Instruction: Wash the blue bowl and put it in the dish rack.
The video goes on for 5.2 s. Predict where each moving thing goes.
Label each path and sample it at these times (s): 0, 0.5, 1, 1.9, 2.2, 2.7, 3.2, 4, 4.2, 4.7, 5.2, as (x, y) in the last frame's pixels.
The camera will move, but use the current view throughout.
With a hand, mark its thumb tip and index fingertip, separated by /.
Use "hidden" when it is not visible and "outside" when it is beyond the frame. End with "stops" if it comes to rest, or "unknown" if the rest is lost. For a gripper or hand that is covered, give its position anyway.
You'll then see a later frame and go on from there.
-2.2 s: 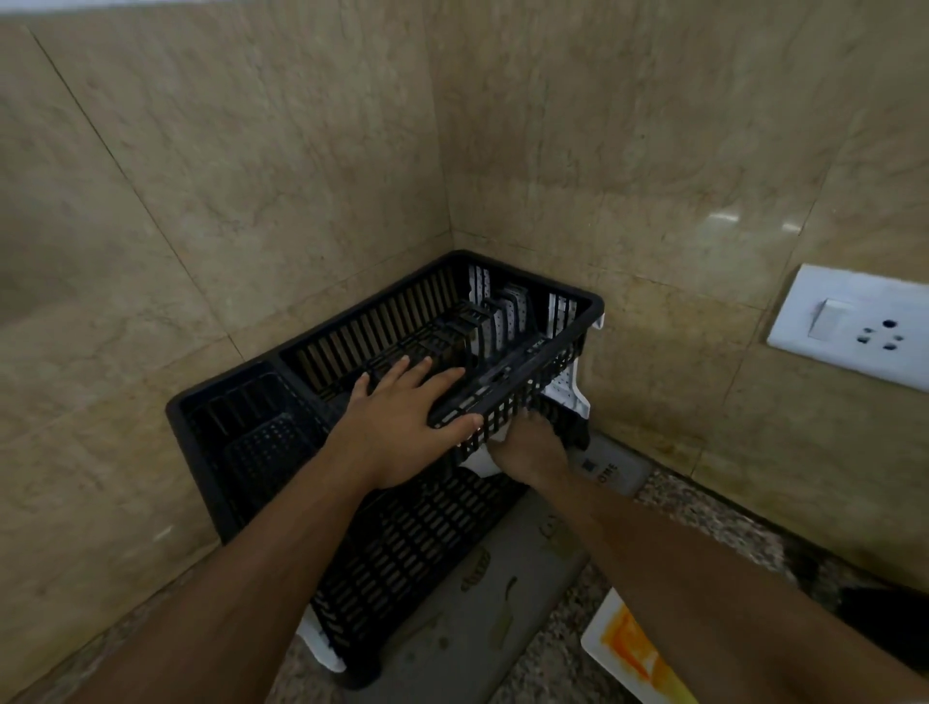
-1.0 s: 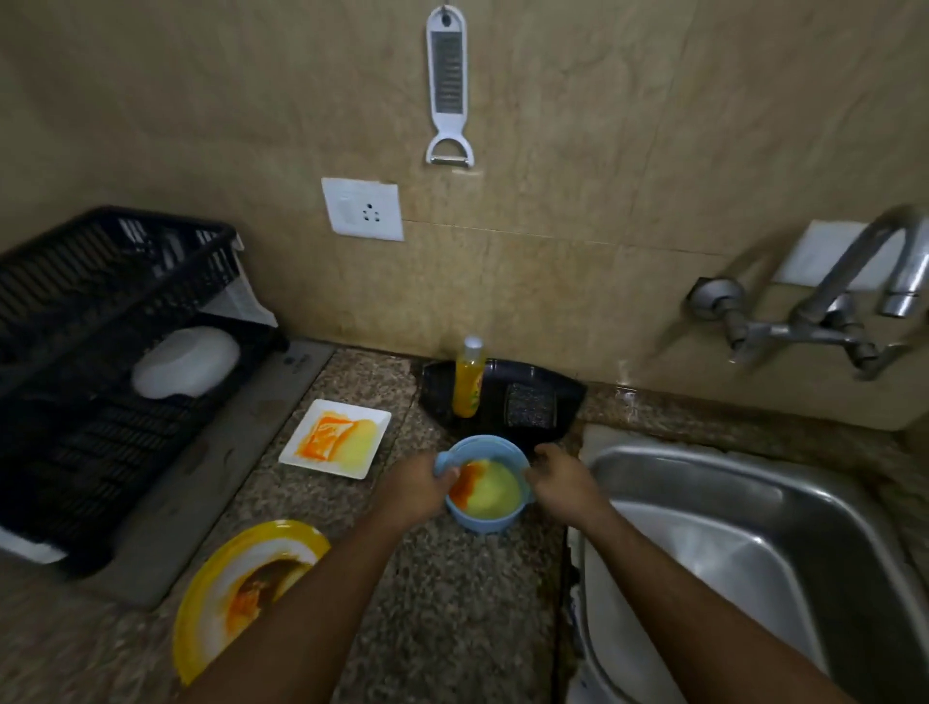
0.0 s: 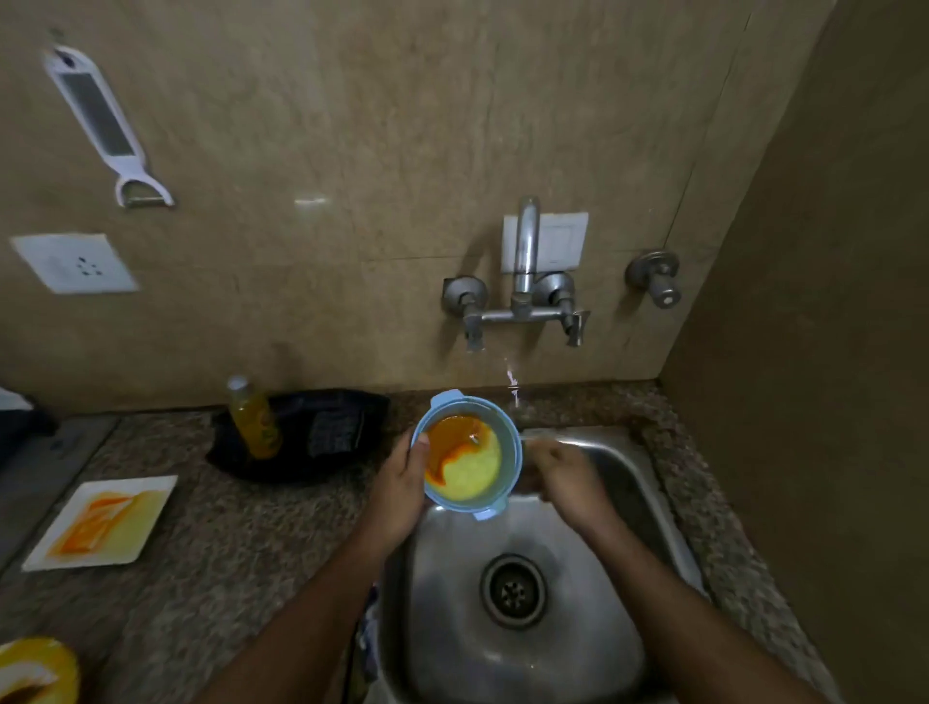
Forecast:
blue plastic bowl: (466, 454) (497, 424) (500, 433) (540, 424) (536, 422) (507, 417) (506, 411) (521, 425) (524, 424) (523, 434) (534, 433)
left hand: (428, 432)/(443, 428) (457, 403)/(473, 408) (460, 413)/(477, 421) (500, 416)/(514, 416) (503, 408)/(517, 404) (486, 417)/(480, 382) (491, 419)/(478, 379) (526, 395)/(510, 370) (508, 399)/(508, 397) (509, 398)/(521, 409) (500, 406)/(515, 412)
right hand: (529, 445)/(515, 456) (570, 317)/(576, 328) (574, 312)/(564, 338) (501, 461)/(492, 432) (515, 476)/(495, 437) (498, 483)/(487, 446) (503, 476)/(499, 436) (538, 426)/(531, 423) (543, 435)/(536, 434) (531, 439)/(528, 437) (495, 464)/(490, 442)

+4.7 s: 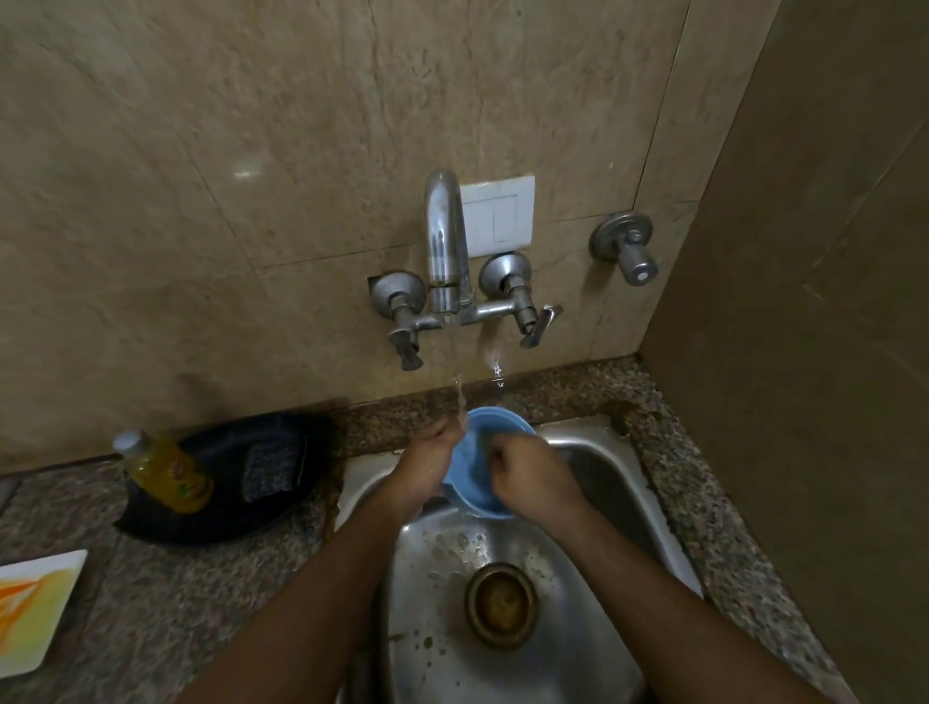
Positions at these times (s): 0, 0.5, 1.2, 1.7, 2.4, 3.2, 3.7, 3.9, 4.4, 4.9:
blue plastic bowl: (483, 457) (497, 454) (490, 435) (475, 450) (452, 500) (498, 443) (498, 438) (499, 434) (501, 431) (495, 424)
left hand: (464, 415)/(480, 424) (453, 425)/(473, 429) (447, 408)/(467, 409) (454, 418)/(458, 412) (437, 447)/(436, 479) (452, 412)/(468, 433) (453, 406)/(468, 433) (453, 402)/(470, 432) (456, 397)/(471, 426) (460, 388)/(474, 409)
right hand: (495, 459)/(493, 455) (456, 492)/(450, 463) (433, 510)/(446, 425) (456, 525)/(446, 489) (438, 509)/(445, 478) (468, 470)/(470, 428) (434, 494)/(452, 434) (431, 497)/(451, 428) (435, 497)/(459, 421) (488, 508)/(444, 435)

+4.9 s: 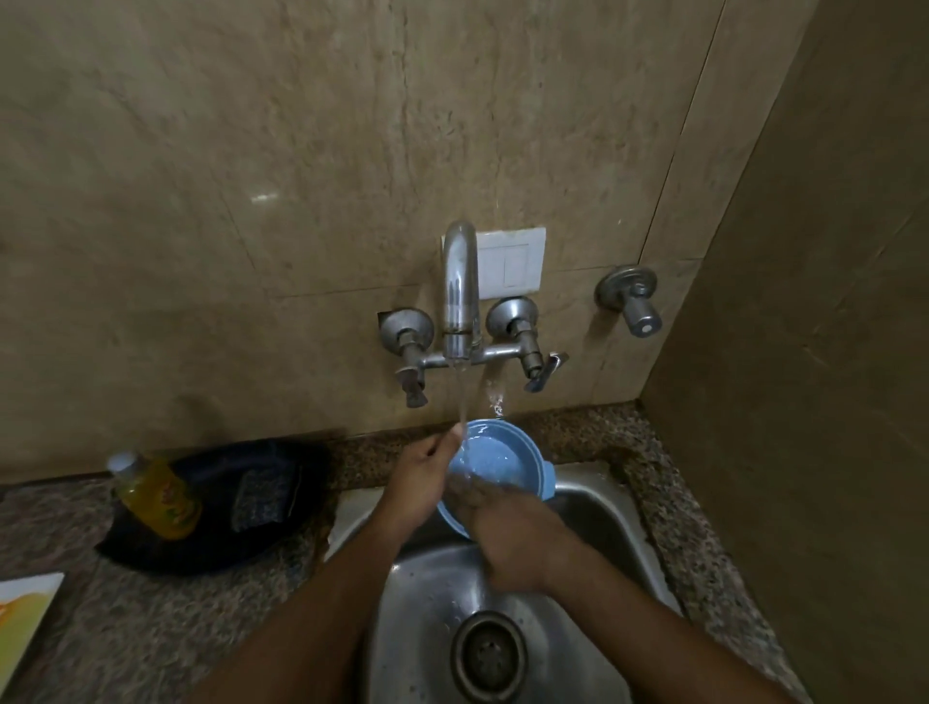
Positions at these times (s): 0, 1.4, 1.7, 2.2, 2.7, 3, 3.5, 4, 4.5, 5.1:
blue plastic bowl: (495, 466) (482, 489) (479, 494) (455, 489) (475, 484) (482, 461) (480, 473) (474, 464) (473, 480) (471, 493)
left hand: (462, 428)/(475, 450) (465, 442)/(470, 473) (453, 450)/(459, 472) (474, 504)/(434, 453) (449, 457)/(446, 452) (462, 436)/(462, 432) (453, 442)/(456, 424) (463, 440)/(449, 425) (447, 475)/(443, 436) (457, 464)/(459, 443)
right hand: (484, 554)/(443, 475) (466, 561)/(453, 468) (468, 550)/(463, 476) (431, 543)/(424, 534) (438, 569)/(417, 523) (467, 556)/(444, 501) (452, 575)/(436, 523) (475, 533)/(460, 509) (450, 562)/(435, 527) (462, 602)/(443, 557)

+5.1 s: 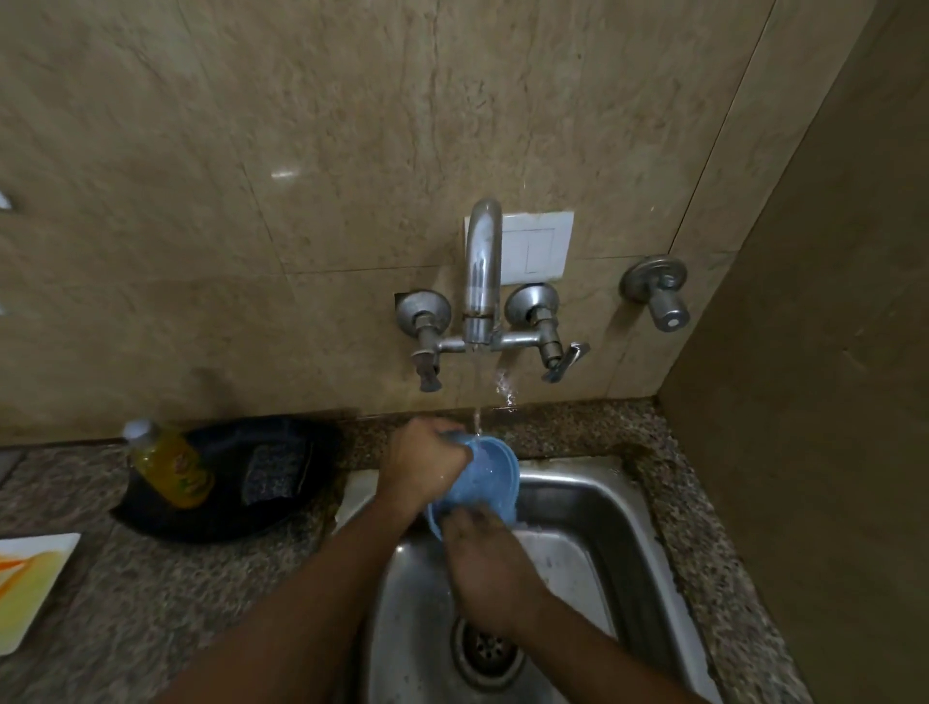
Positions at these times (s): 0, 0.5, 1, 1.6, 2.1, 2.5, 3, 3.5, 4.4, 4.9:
blue plastic bowl: (480, 480) (481, 464) (483, 474) (483, 485) (479, 459) (481, 491) (480, 485) (468, 508) (500, 509) (524, 482)
left hand: (468, 450)/(471, 429) (465, 462)/(442, 430) (457, 466)/(464, 428) (459, 465)/(473, 439) (485, 465)/(446, 433) (456, 469)/(468, 442) (463, 463)/(472, 462) (452, 445)/(447, 471) (476, 455)/(492, 479) (484, 439)/(496, 463)
right hand: (467, 587)/(450, 542) (438, 530)/(428, 517) (496, 549)/(476, 513) (474, 566)/(458, 533) (459, 515)/(451, 503) (454, 566)/(437, 537) (498, 561)/(472, 509) (460, 557)/(455, 530) (530, 494)/(502, 486) (472, 484)/(467, 480)

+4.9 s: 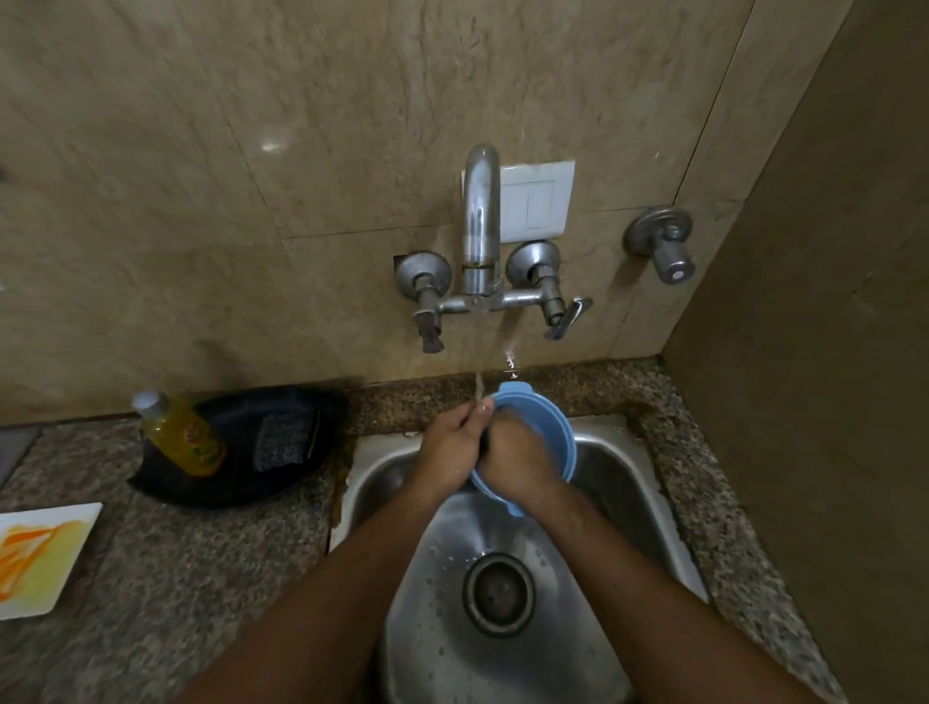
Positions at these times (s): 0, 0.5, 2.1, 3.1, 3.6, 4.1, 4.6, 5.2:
blue plastic bowl: (528, 440) (508, 425) (481, 484) (458, 435) (467, 451) (460, 429) (488, 402) (455, 412)
left hand: (488, 400)/(501, 422) (470, 401)/(487, 406) (431, 472)/(454, 469) unknown
right hand: (477, 444)/(473, 440) (477, 459)/(475, 416) (489, 546)/(497, 456) (470, 372)/(475, 363) (460, 391)/(449, 377) (469, 459)/(453, 404) (535, 398)/(513, 393) (494, 419)/(532, 387)

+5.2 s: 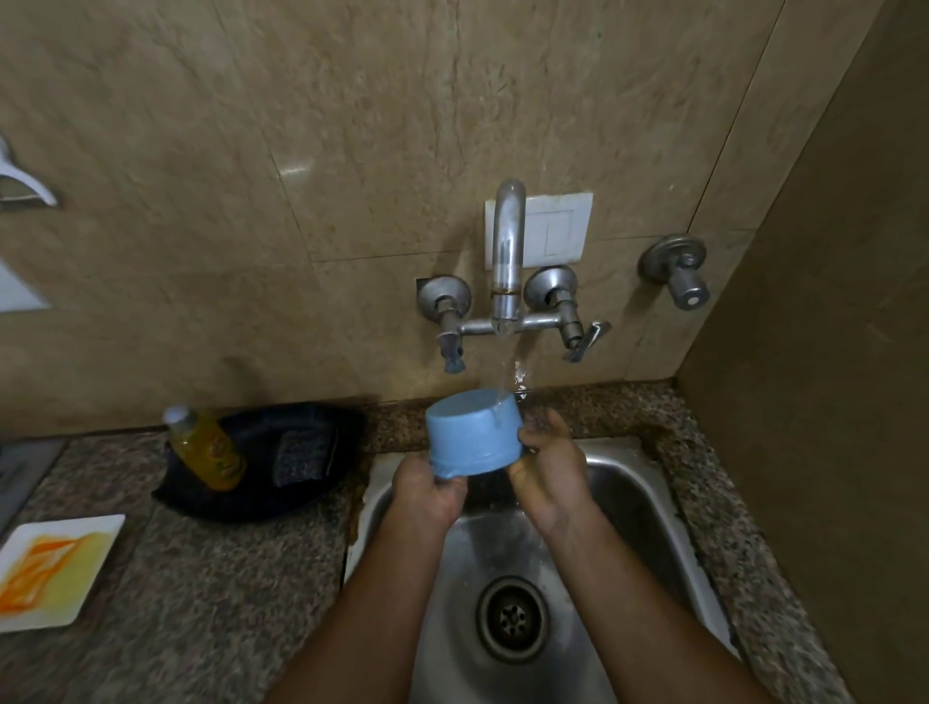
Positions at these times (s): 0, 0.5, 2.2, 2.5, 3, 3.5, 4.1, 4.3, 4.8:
blue plastic bowl: (473, 431) (472, 434) (470, 448) (471, 464) (497, 448) (489, 428) (502, 441) (506, 447) (518, 462)
left hand: (436, 443)/(455, 434) (443, 433)/(460, 424) (436, 425)/(465, 424) (443, 446)/(462, 444) (455, 417)/(480, 422) (445, 433)/(467, 422) (484, 389)/(500, 427) (485, 420)/(503, 437) (476, 451)/(483, 448)
right hand: (512, 439)/(549, 408) (520, 427)/(509, 403) (483, 408)/(497, 366) (481, 459)/(492, 400) (524, 411)/(520, 370) (529, 436)/(507, 431) (507, 467)/(502, 463) (503, 482)/(500, 466) (589, 351)/(595, 335)

